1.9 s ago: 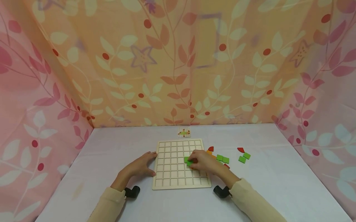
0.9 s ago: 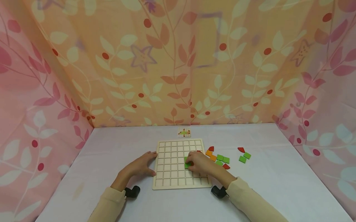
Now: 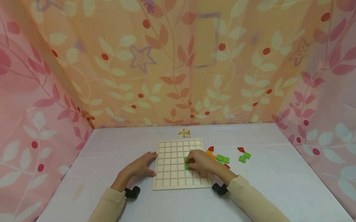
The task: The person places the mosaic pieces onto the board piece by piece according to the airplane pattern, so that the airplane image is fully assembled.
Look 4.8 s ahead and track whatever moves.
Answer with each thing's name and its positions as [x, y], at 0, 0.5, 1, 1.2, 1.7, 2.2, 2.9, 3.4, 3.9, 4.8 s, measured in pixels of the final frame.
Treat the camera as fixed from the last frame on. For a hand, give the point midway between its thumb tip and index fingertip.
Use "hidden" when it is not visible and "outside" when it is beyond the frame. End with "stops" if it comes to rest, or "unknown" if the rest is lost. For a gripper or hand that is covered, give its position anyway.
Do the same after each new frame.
green square tile: [247, 155] [247, 155] [247, 155] [247, 155] [247, 155] [247, 155] [246, 155] [246, 155] [247, 155] [234, 154]
right hand: [186, 165] [194, 154] [211, 145] [217, 144] [233, 147] [246, 152] [247, 157] [246, 157] [247, 157] [233, 156]

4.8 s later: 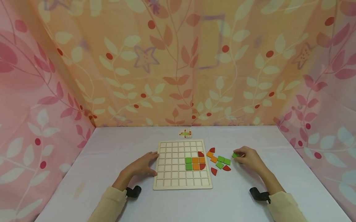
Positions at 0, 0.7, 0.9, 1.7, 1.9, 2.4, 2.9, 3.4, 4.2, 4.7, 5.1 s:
green square tile: [235, 155] [222, 153] [218, 151] [204, 150] [199, 151] [191, 154] [184, 157] [181, 159] stops
right hand: [235, 157] [220, 154] [216, 153] [201, 152] [197, 153] [188, 156] [181, 159] [179, 162] [178, 163] [181, 157] [191, 156]

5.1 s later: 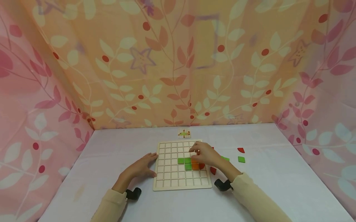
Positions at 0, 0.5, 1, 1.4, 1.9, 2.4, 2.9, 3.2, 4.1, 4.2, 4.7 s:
right hand: [189, 156] [205, 155] [220, 155] [231, 156] [239, 161] stops

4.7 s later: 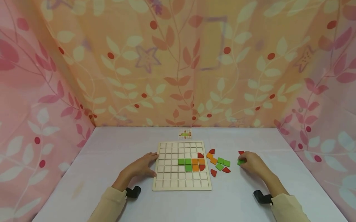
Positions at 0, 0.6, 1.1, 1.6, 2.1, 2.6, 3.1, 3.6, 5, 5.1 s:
green square tile: [240, 162] [230, 160] [219, 159] [205, 159] [192, 162] [183, 164] [181, 167] stops
right hand: [240, 165] [229, 162] [216, 161] [203, 161] [190, 164] [181, 167] [179, 170] [179, 170] [213, 159] [215, 159]

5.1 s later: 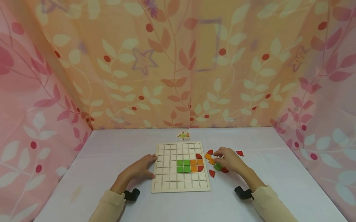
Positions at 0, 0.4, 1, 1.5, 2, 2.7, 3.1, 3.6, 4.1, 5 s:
green square tile: hidden hidden [225, 162] [225, 162] [226, 161] [218, 158] [212, 157] [200, 155] [188, 156] [175, 160]
right hand: [213, 160] [220, 160] [223, 164] [223, 165] [224, 165] [216, 160] [209, 159] [198, 158] [186, 158] [173, 162]

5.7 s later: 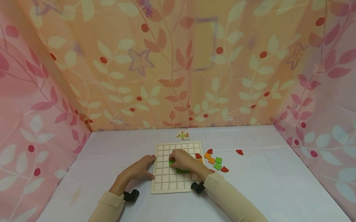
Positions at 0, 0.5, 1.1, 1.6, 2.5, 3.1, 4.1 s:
right hand: [169, 165] [170, 166] [171, 164] [183, 160] [207, 158] [215, 160] [217, 162]

